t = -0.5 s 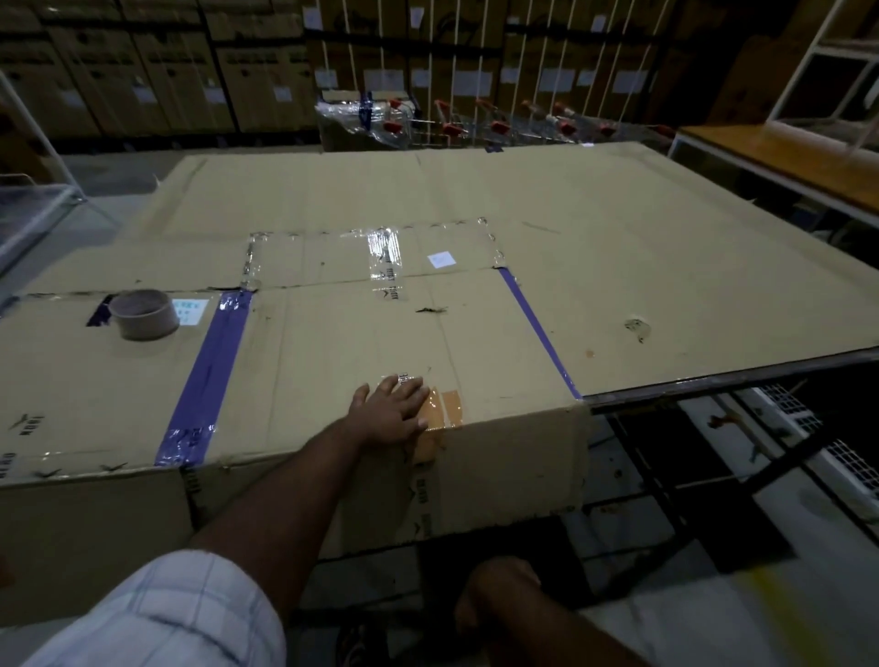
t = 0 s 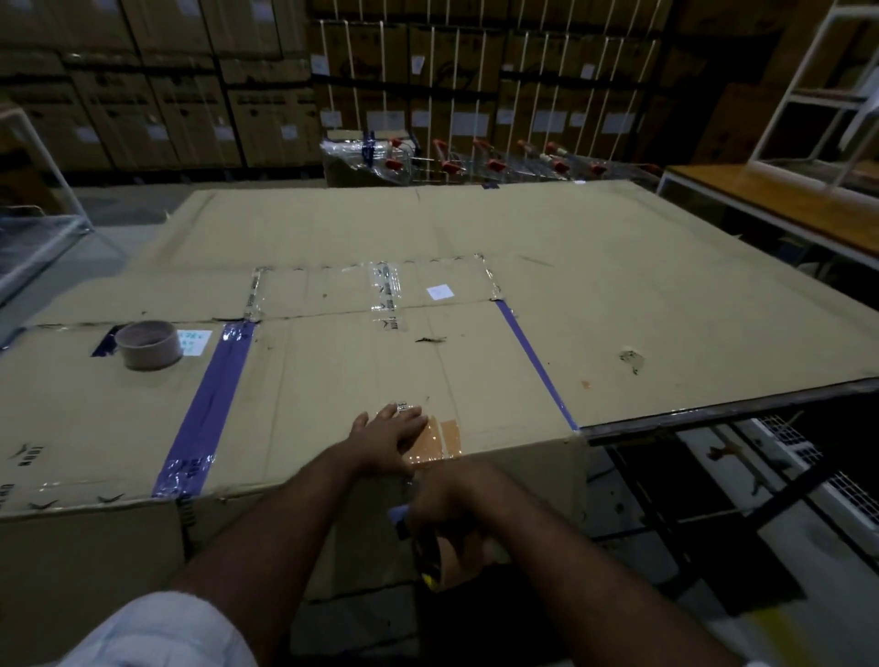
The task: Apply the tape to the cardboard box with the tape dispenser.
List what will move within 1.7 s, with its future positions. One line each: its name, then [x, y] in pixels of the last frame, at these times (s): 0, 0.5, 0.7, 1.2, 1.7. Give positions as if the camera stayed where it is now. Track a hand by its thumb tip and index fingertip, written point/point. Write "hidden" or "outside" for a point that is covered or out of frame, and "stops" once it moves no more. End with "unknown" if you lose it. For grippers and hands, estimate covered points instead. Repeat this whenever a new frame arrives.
blue tape dispenser with brown tape roll: [427, 549] [389, 301] [374, 254] [393, 267] [419, 329]
left hand: [417, 470]/[424, 414] [374, 276]/[393, 285] [363, 245]/[376, 236] [391, 263]/[389, 267] [413, 320]/[409, 327]
right hand: [410, 527]/[428, 523] [386, 297]/[402, 283] [366, 248]/[391, 223] [402, 251]/[405, 272] [424, 318]/[431, 333]

